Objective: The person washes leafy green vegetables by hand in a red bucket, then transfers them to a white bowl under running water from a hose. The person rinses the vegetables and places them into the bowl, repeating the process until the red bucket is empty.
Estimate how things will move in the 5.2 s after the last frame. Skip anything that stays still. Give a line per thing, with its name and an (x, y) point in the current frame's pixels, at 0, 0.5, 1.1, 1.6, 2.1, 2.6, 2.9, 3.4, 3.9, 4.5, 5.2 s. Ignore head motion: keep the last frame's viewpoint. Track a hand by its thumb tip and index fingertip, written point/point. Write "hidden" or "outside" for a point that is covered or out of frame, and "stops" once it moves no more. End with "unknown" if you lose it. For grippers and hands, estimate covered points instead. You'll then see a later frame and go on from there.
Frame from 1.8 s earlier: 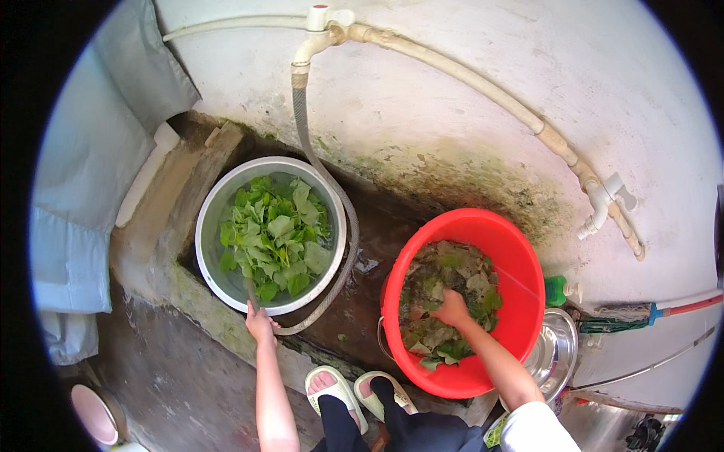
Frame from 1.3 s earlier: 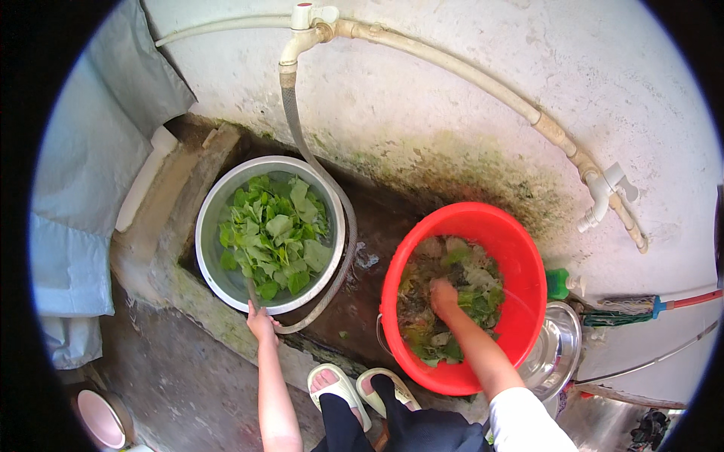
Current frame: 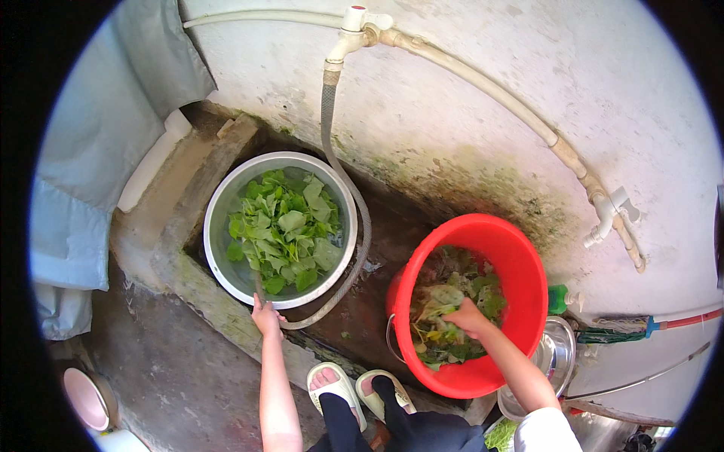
grey braided hose: (366, 226) (366, 227) (370, 223) (368, 224) (362, 232) (353, 235) (358, 235) (361, 230) stops
bunch of leafy greens: (439, 307) (501, 296) (483, 264) (293, 222) hidden hidden hidden hidden hidden hidden hidden
right hand: (442, 318)/(438, 301) (504, 308)/(504, 279) (493, 275)/(492, 241) (316, 223)/(331, 202) (451, 300)/(459, 271) (420, 347)/(425, 333) (444, 332)/(455, 296) (435, 333)/(436, 312) (406, 300)/(431, 275) (446, 310)/(462, 278) (454, 291)/(455, 282)

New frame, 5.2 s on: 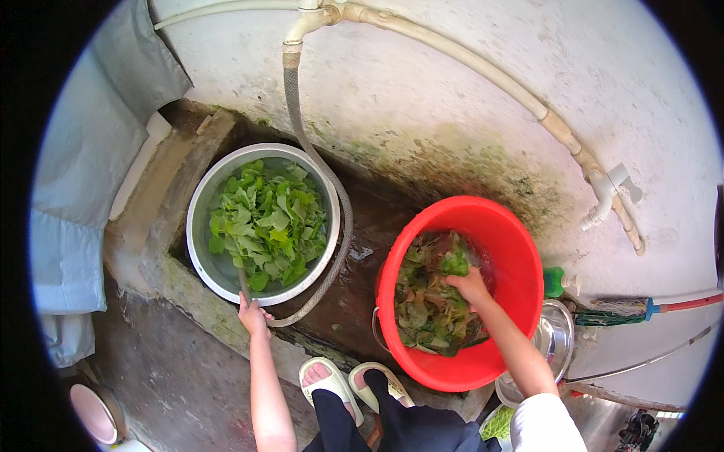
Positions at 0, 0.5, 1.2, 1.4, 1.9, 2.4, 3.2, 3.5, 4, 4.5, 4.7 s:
bunch of leafy greens: (452, 269) (493, 266) (261, 221) hidden hidden hidden hidden hidden hidden hidden hidden
bunch of leafy greens: hidden hidden hidden hidden hidden hidden hidden hidden (438, 295) (499, 266) (487, 250)
right hand: (444, 278)/(444, 268) (490, 264)/(488, 243) (249, 232)/(261, 202) (275, 240)/(270, 205) (418, 300)/(433, 265) (418, 326)/(420, 304) (429, 318)/(438, 290) (429, 295)/(449, 255) (434, 294)/(435, 288) (505, 278)/(501, 245) (494, 261)/(491, 218)

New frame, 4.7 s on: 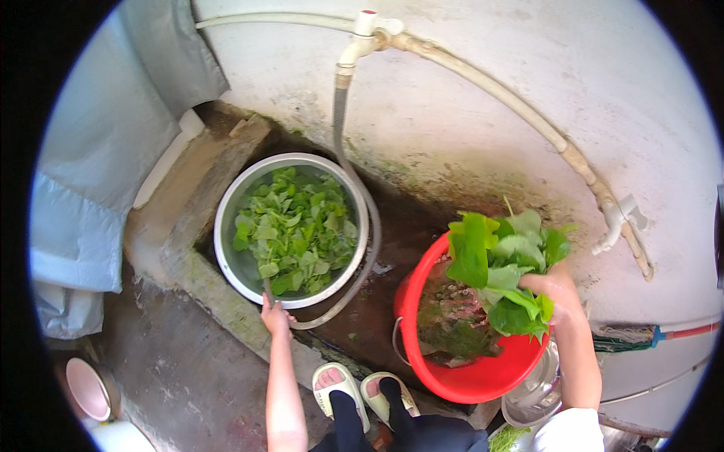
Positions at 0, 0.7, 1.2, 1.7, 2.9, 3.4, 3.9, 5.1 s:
grey braided hose: (376, 227) (366, 204) (368, 236) (359, 247) (369, 259) (367, 253) (362, 285) (368, 260)
bunch of leafy greens: (506, 269) (294, 230) hidden hidden hidden hidden hidden hidden
bunch of leafy greens: hidden hidden hidden hidden hidden (462, 337) (340, 222) hidden
left hand: (278, 303)/(263, 293) (278, 305)/(262, 294) (274, 306)/(258, 297) (250, 314)/(229, 304) (240, 317)/(221, 301) (239, 315)/(220, 300) (240, 312)/(220, 297) (236, 311)/(216, 295)
right hand: (511, 279)/(511, 240) (326, 202)/(324, 205) (443, 294)/(463, 263) (416, 335)/(410, 322) (447, 355)/(447, 311) (460, 341)/(455, 328) (323, 221)/(325, 201) (426, 311)/(443, 291)

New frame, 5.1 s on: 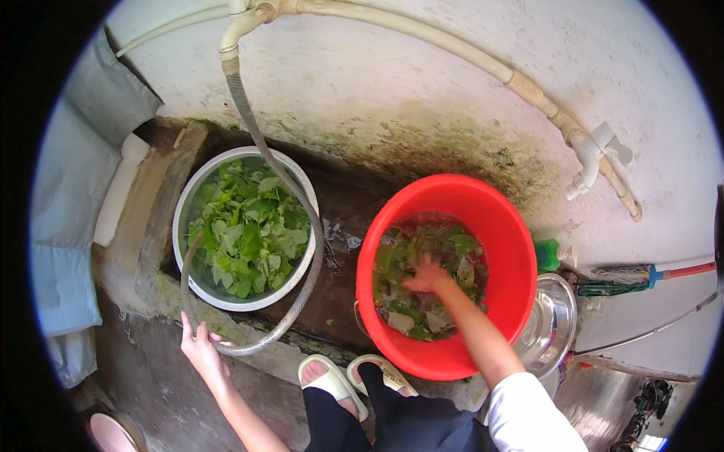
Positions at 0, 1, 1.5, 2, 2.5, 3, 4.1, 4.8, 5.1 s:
grey braided hose: (320, 243) (319, 244) (313, 242) (313, 242) (316, 267) (319, 241) (323, 246) (319, 243) (317, 238)
bunch of leafy greens: hidden (407, 294) (415, 265) (362, 214) (232, 221) hidden hidden hidden hidden
bunch of leafy greens: hidden hidden hidden hidden hidden hidden hidden (446, 278) (432, 233)
right hand: (396, 284)/(413, 259) (400, 285)/(404, 291) (416, 234)/(408, 242) (351, 178)/(349, 181) (239, 214)/(246, 197) (421, 228)/(427, 223) (395, 260)/(401, 247) (451, 243)/(437, 257) (439, 185)/(433, 213)

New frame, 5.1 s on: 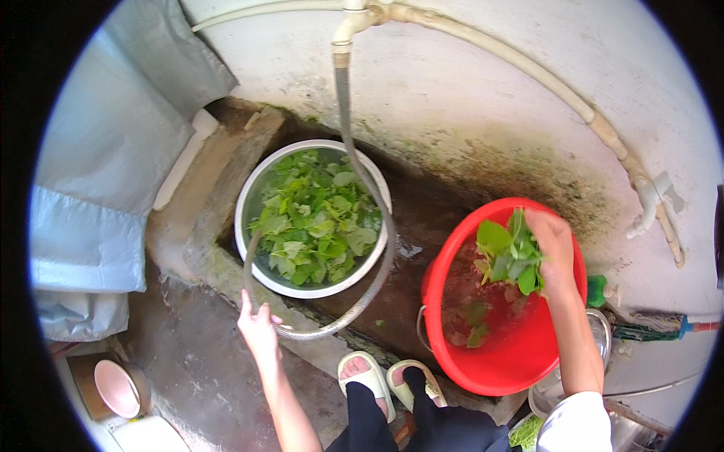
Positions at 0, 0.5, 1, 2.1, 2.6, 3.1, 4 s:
grey braided hose: (391, 240) (392, 219) (387, 246) (384, 249) (386, 249) (389, 243) (391, 248)
bunch of leafy greens: (510, 253) (311, 210) hidden hidden hidden hidden hidden
small bunch of green leaves: hidden hidden (511, 242) (510, 260) (457, 326) (499, 271) (422, 194)
right hand: (526, 210)/(516, 235) (308, 174)/(318, 169) (514, 189)/(490, 227) (506, 273)/(507, 261) (456, 300)/(443, 314) (505, 232)/(491, 253) (423, 190)/(422, 186)

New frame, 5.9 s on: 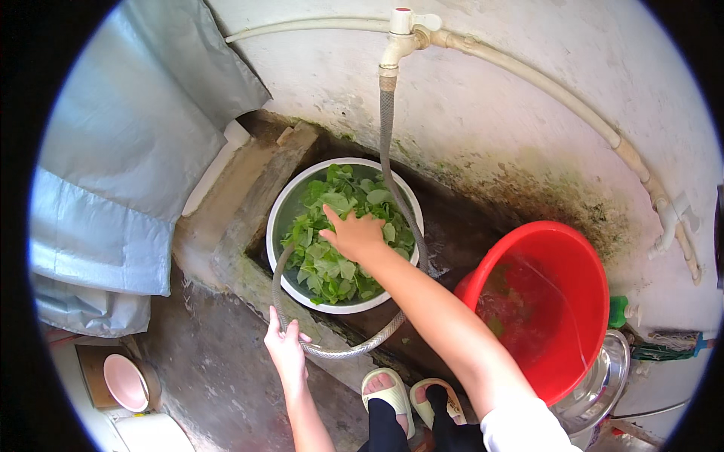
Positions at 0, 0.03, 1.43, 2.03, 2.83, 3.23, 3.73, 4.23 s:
grey braided hose: (423, 253) (423, 252) (444, 221) stops
white tap handle with red cap: (411, 20) (411, 20) (384, 33) (380, 25) stops
small bunch of green leaves: hidden hidden (552, 299) (532, 302) (482, 337) (508, 328) (489, 340) (532, 294)
left hand: (295, 322)/(272, 307) (294, 322)/(271, 307) (365, 36)/(352, 43) (472, 289)/(460, 283) unknown
right hand: (326, 229)/(338, 205) (329, 226)/(337, 202) (531, 329)/(546, 289) (532, 302)/(541, 281) (480, 343)/(473, 336) (503, 310)/(506, 299) (478, 324)/(476, 341) (531, 285)/(530, 281)

